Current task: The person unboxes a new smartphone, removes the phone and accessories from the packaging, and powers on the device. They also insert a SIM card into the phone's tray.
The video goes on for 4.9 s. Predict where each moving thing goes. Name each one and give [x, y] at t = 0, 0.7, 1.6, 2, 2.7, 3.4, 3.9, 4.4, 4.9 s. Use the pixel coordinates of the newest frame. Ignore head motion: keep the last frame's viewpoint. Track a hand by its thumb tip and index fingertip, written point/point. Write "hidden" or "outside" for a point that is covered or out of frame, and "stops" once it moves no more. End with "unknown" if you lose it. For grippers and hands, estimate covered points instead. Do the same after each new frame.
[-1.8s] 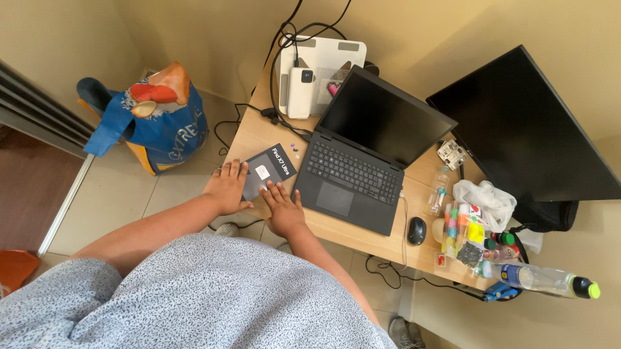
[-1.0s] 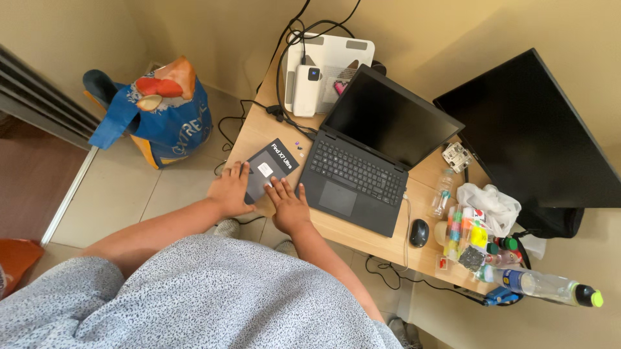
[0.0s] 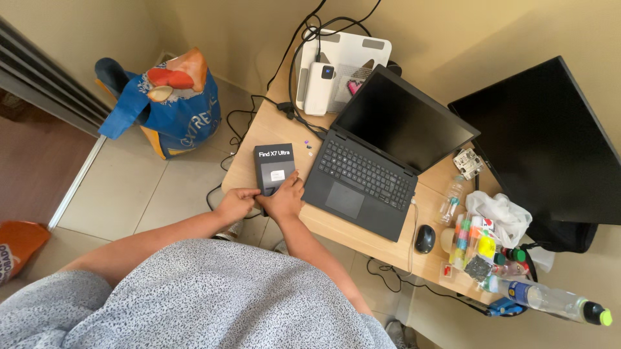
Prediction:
black Find X7 Ultra box lid: [276, 170] [266, 171] [275, 167] [276, 162] [284, 153] [299, 159] [350, 173] [317, 178] [290, 177]
black phone box base: hidden hidden hidden hidden hidden [253, 172] [250, 177] [229, 167] [222, 173]
dark blue phone case: hidden hidden hidden hidden hidden hidden [251, 176] [229, 167] [222, 173]
left hand: [253, 201]/[261, 193] [240, 170]/[262, 177] [238, 141]/[284, 151] [233, 138]/[286, 145] [236, 137]/[285, 142] [236, 132]/[284, 145] [224, 141]/[262, 158] [211, 148]/[232, 157] [205, 152]/[224, 165]
right hand: [257, 199]/[300, 171] [258, 204]/[295, 170] [253, 189]/[288, 152] [253, 185]/[291, 148] [260, 186]/[298, 145] [287, 200]/[333, 145] [389, 184]/[365, 149] [333, 186]/[339, 165] [306, 180]/[307, 179]

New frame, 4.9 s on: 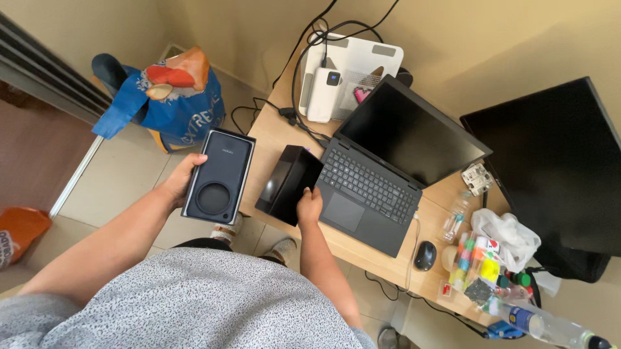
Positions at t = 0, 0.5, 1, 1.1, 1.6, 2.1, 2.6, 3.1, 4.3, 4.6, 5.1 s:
black Find X7 Ultra box lid: [290, 184] [298, 191] [313, 200] stops
black phone box base: [219, 177] [232, 185] [241, 186] [241, 187] [244, 190] [250, 186] [256, 200] [261, 196] [264, 185] [263, 189] [260, 191]
dark blue phone case: [219, 177] [232, 185] [241, 186] [241, 186] [245, 190] [250, 185] [256, 199] [259, 196] [266, 181] [270, 182] [301, 197]
left hand: [202, 156]/[222, 169] [220, 169]/[229, 174] [230, 170]/[234, 175] [230, 171]/[236, 175] [235, 179]/[237, 179] [221, 181]/[237, 179] [232, 209]/[235, 204] [237, 210]/[246, 219] [235, 207]/[239, 200] [231, 211]/[237, 199] [228, 212]/[230, 206]
right hand: [308, 187]/[309, 185] [318, 195]/[319, 193] [334, 203]/[342, 195] [334, 207]/[341, 198] [289, 206]/[301, 193] [277, 200]/[292, 185] [284, 185]/[280, 153] [258, 182]/[267, 166] [247, 208]/[261, 174] [258, 190]/[276, 165] [319, 201]/[323, 172]

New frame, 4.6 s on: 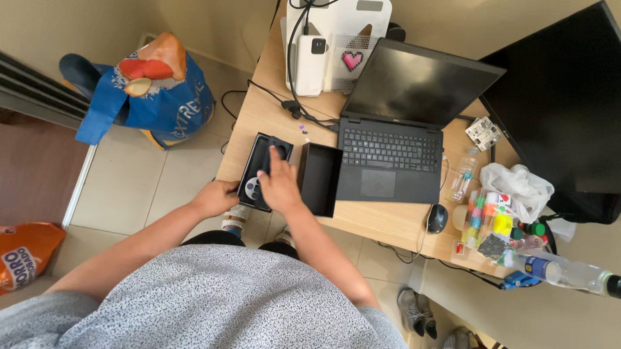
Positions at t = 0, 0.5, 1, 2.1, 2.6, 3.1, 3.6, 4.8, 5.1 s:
black phone box base: [265, 173] [263, 175] [268, 184] [271, 182] stops
dark blue phone case: [271, 165] [303, 185] [306, 174] [264, 118] [269, 125] [255, 123] stops
blue and white smartphone with round camera: [254, 186] [254, 186] [254, 186] [254, 186] [254, 186] [254, 186] [275, 178] [223, 120] [216, 115]
left hand: [236, 199]/[240, 186] [234, 200]/[234, 194] [256, 184]/[258, 160] [245, 122]/[236, 103] [243, 155]/[251, 132] [263, 198]/[261, 192] [249, 224]/[258, 209] [198, 119]/[195, 114] [204, 122]/[194, 106]
right hand: [260, 175]/[275, 147] [324, 178]/[324, 147] [317, 162]/[325, 140] [267, 223]/[261, 211] [266, 225]/[257, 210] [261, 224]/[255, 211] [269, 224]/[265, 210] [264, 211]/[259, 187] [255, 216]/[255, 196]

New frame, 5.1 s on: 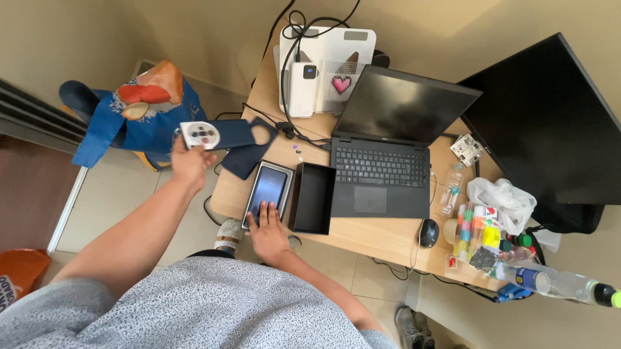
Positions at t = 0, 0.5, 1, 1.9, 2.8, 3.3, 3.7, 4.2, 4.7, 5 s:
black phone box base: [268, 197] [266, 196] [266, 195] [261, 187] [258, 188] [250, 187] [250, 188] [253, 190] [247, 189] [236, 191]
blue and white smartphone with round camera: [217, 135] [244, 152] [251, 149] [260, 144] stops
dark smartphone with glossy blue back: [268, 192] [268, 192] [268, 192] hidden [281, 177] [266, 178] [261, 182] [259, 181] [260, 186] [272, 184]
left hand: [202, 142]/[194, 128] [222, 165]/[221, 161] [233, 171]/[234, 173] [258, 195]/[257, 171] [255, 194]/[258, 172] [255, 188]/[236, 162] [256, 184]/[235, 162] [249, 183]/[238, 164] [243, 180]/[241, 167] [230, 183]/[237, 172]
right hand: [251, 233]/[251, 213] [250, 233]/[249, 216] [253, 226]/[254, 215] [275, 209]/[268, 197] [270, 193]/[270, 181] [259, 194]/[269, 180] [257, 200]/[266, 181] [259, 201]/[265, 185] [265, 199]/[264, 186] [280, 200]/[278, 187]

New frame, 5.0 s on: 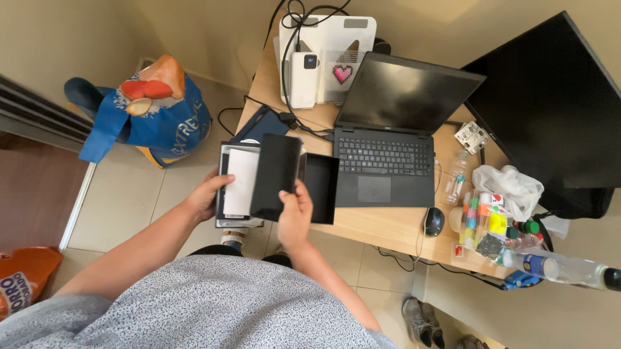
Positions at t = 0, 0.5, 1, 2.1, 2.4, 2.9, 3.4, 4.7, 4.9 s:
black phone box base: [239, 185] [202, 177] [212, 183] [258, 185] [263, 193] [272, 193] [267, 196] [263, 199] [264, 201]
white SIM ejector pin card: [240, 182] [202, 173] [211, 179] [259, 181] [265, 189] [270, 188] [277, 180] [314, 177] [326, 154]
left hand: [233, 177]/[240, 166] [190, 169]/[191, 156] [201, 174]/[203, 161] [250, 175]/[251, 159] [258, 177]/[255, 167] [264, 183]/[266, 171] [262, 179]/[263, 174] [260, 177]/[260, 177] [259, 179]/[263, 179]
right hand: [283, 193]/[281, 181] [279, 192]/[286, 173] [260, 207]/[286, 184] outside [288, 170]/[287, 165] [264, 224]/[271, 185] [294, 204]/[289, 194] [348, 185]/[348, 176] [352, 176]/[356, 164]

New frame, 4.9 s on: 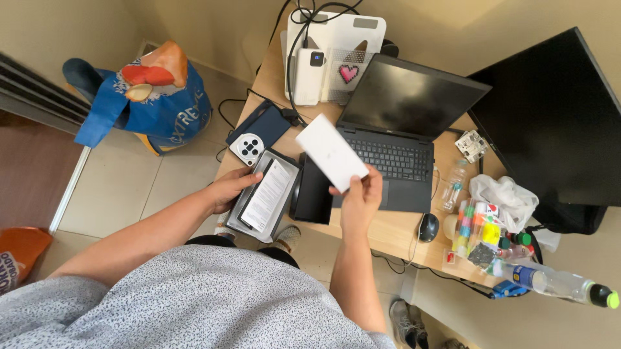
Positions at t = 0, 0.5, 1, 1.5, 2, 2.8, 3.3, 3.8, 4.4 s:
black phone box base: [264, 196] [262, 199] [261, 199] [262, 215] [275, 215] [278, 194] [305, 163] [256, 179] [254, 194]
dark smartphone with glossy blue back: [282, 178] [282, 178] [282, 178] [282, 178] [282, 178] [241, 210] [211, 212] [179, 227] [202, 211]
white SIM ejector pin card: [332, 153] [268, 133] [258, 139] stops
left hand: [261, 174]/[263, 174] [263, 179]/[264, 175] [264, 179]/[265, 176] [276, 192]/[281, 191] [244, 194]/[258, 208] [235, 204]/[230, 198] [174, 148]/[190, 160] [203, 143]/[202, 170] [229, 138]/[228, 159]
right hand: [355, 176]/[359, 165] [292, 127]/[291, 122] [293, 137]/[291, 130] [281, 204]/[280, 188] [295, 200]/[296, 192] [301, 185]/[302, 177] [334, 172]/[336, 165] [277, 189]/[284, 185] [262, 187]/[269, 181]

